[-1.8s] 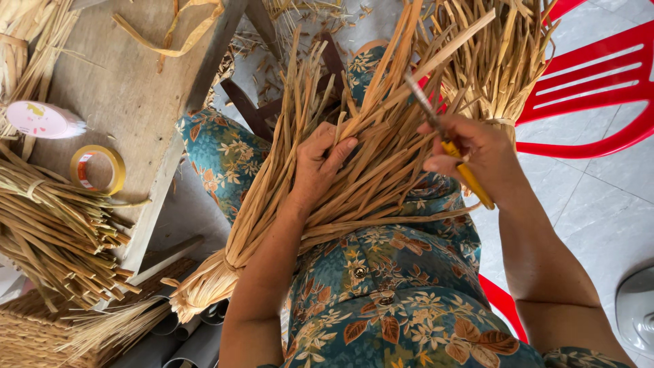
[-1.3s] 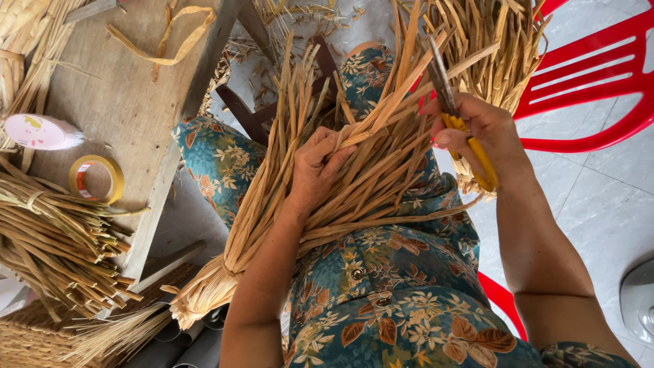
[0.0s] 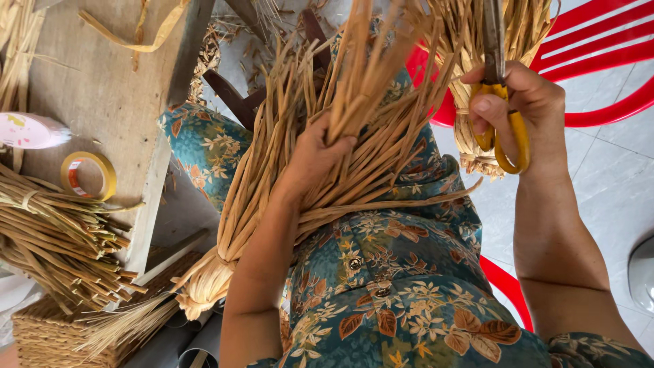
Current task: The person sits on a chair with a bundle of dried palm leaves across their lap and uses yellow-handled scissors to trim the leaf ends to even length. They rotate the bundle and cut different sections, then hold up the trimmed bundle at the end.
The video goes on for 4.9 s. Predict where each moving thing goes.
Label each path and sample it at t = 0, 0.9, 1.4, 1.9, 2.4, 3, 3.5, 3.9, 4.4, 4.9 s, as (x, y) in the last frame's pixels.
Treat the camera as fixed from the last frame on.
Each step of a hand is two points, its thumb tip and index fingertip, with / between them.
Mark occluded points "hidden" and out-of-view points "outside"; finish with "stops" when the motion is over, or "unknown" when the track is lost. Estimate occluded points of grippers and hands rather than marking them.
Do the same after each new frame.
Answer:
yellow-handled scissors: (496, 87) (428, 124) (425, 125) (434, 113) (434, 109) (433, 117) (440, 116) (433, 115) (431, 117) (430, 121)
left hand: (354, 140)/(347, 124) (323, 123)/(323, 118) (332, 129)/(329, 123) (339, 133)/(339, 125) (342, 136)/(350, 133) (340, 130)/(351, 137) (344, 133)/(352, 139) stops
right hand: (473, 95)/(469, 86) (408, 151)/(413, 111) (406, 149)/(412, 116) (410, 141)/(420, 103) (410, 139)/(423, 101) (409, 144)/(419, 101) (418, 139)/(426, 110) (408, 148)/(428, 101) (409, 151)/(428, 108) (410, 149)/(429, 119)

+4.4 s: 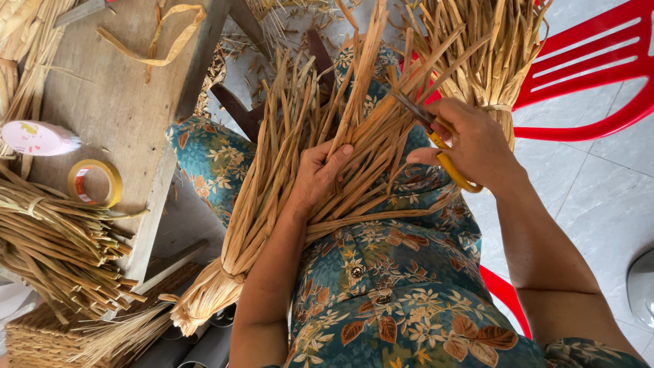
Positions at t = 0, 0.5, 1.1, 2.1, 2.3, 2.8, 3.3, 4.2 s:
yellow-handled scissors: (431, 130) (430, 134) (425, 133) (445, 115) (450, 114) (490, 95) (542, 82) (518, 92)
tied bundle of dried palm leaves: (305, 190) (305, 190) (305, 191) (309, 192) (309, 191) (312, 193) (306, 192) (302, 176)
left hand: (349, 146)/(357, 147) (349, 148)/(357, 150) (351, 151)/(359, 152) (354, 157)/(361, 153) (352, 155)/(358, 155) (360, 164)/(362, 161) (344, 161)/(343, 162) (350, 79)/(351, 49)
right hand: (410, 161)/(428, 122) (411, 160)/(429, 132) (401, 165)/(422, 117) (419, 139)/(439, 110) (430, 130)/(441, 119) (462, 118)/(468, 90) (520, 92)/(516, 83) (481, 109)/(494, 79)

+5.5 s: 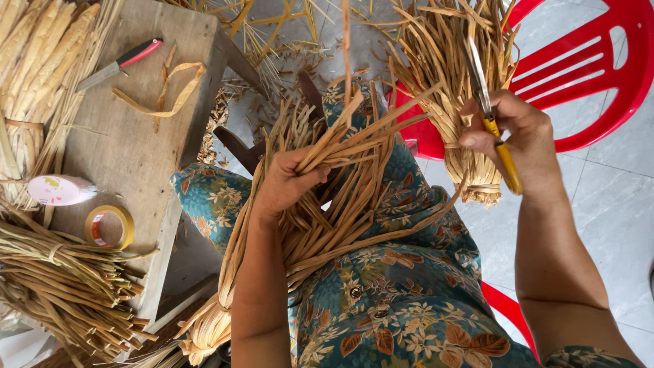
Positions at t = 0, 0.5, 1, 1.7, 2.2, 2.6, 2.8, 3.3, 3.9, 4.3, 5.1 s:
yellow-handled scissors: (489, 121) (468, 129) (497, 113) (472, 125) (418, 162) (406, 161) (405, 163) (417, 158) (403, 163) (401, 166) (382, 180)
tied bundle of dried palm leaves: (298, 223) (297, 227) (297, 225) (296, 216) (289, 219) (287, 221) (287, 221) (284, 220) stops
left hand: (326, 172)/(331, 158) (334, 179)/(346, 155) (323, 167)/(325, 144) (372, 180)/(345, 153) (344, 164)/(349, 160) (346, 164)/(347, 157) (348, 167)/(348, 160) (325, 159)/(331, 155) (327, 160)/(335, 162) (327, 160)/(337, 170) (318, 150)/(331, 158)
right hand: (459, 140)/(467, 114) (441, 155)/(452, 115) (467, 126)/(473, 117) (445, 137)/(452, 124) (404, 189)/(402, 159) (386, 188)/(397, 148) (387, 188)/(397, 156) (397, 183)/(405, 154) (387, 186)/(393, 161) (386, 189)/(391, 163) (375, 214)/(375, 167)

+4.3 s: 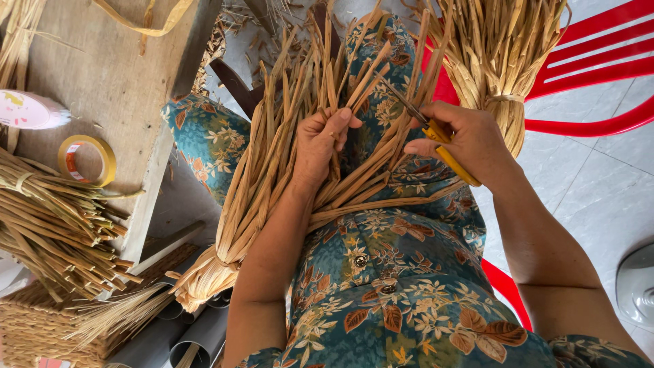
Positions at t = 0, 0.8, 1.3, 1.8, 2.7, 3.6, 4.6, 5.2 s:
yellow-handled scissors: (429, 128) (407, 141) (400, 143) (412, 138) (416, 137) (432, 133) (375, 124) (388, 115)
tied bundle of dried palm leaves: (289, 176) (287, 171) (287, 170) (287, 170) (288, 176) (254, 189) (274, 188) (284, 183)
left hand: (345, 111)/(355, 124) (335, 99)/(348, 110) (343, 102)/(354, 111) (349, 116)/(348, 100) (349, 140)/(313, 115) (244, 111)/(260, 86) (270, 115)/(277, 111) (285, 108)/(297, 110)
right hand: (408, 152)/(417, 123) (393, 179)/(400, 126) (382, 169)/(398, 127) (392, 162)/(410, 132) (395, 154)/(410, 118) (417, 155)/(426, 113) (363, 157)/(365, 93) (373, 144)/(378, 89)

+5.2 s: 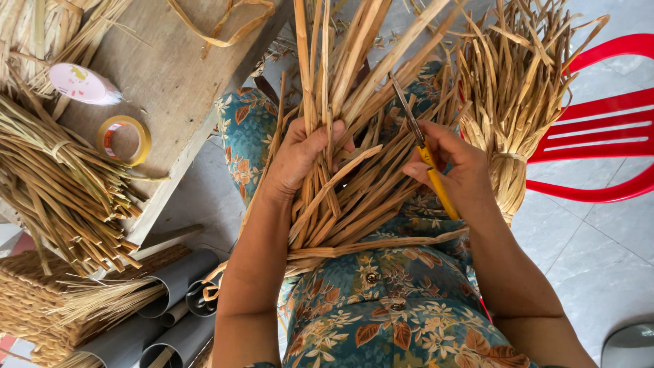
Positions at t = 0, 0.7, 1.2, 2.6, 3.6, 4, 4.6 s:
yellow-handled scissors: (423, 149) (425, 152) (419, 152) (417, 151) (430, 143) (486, 179) (443, 222)
left hand: (339, 126)/(346, 131) (339, 120)/(346, 130) (342, 116)/(346, 120) (347, 120)/(350, 133) (337, 116)/(342, 122) (335, 115)/(333, 104) (416, 210)/(405, 146)
right hand: (406, 171)/(418, 127) (402, 178)/(414, 126) (394, 174)/(409, 126) (389, 174)/(411, 122) (408, 162)/(416, 124) (469, 188)/(464, 160) (431, 240)/(436, 215)

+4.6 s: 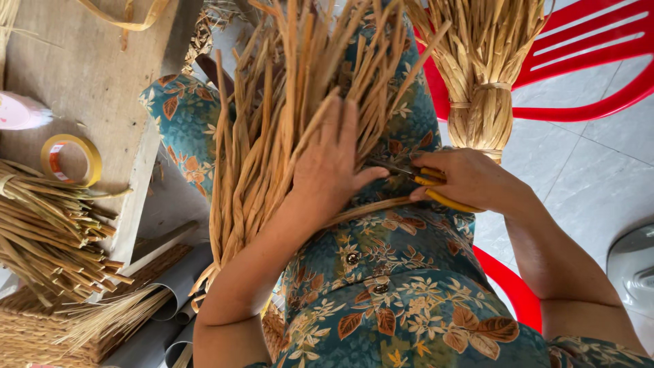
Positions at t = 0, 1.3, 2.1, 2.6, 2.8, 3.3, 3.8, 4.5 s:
yellow-handled scissors: (422, 177) (439, 112) (443, 100) (431, 138) (428, 136) (430, 132) (424, 132) (437, 125)
tied bundle of dried palm leaves: (281, 164) (259, 177) (266, 179) (265, 180) (263, 180) (263, 180) (268, 178) (262, 178)
left hand: (385, 173)/(356, 105) (304, 122)/(305, 134) (324, 135)/(323, 144) (313, 118)/(325, 113) (317, 122)/(315, 110) (308, 112)/(318, 115) (322, 121)/(323, 117) (317, 110)/(321, 112)
right hand: (411, 200)/(415, 170) (420, 140)/(415, 97) (426, 120)/(424, 96) (410, 169)/(407, 126) (408, 164)/(404, 123) (408, 161)/(407, 116) (401, 160)/(405, 116) (413, 148)/(416, 111)

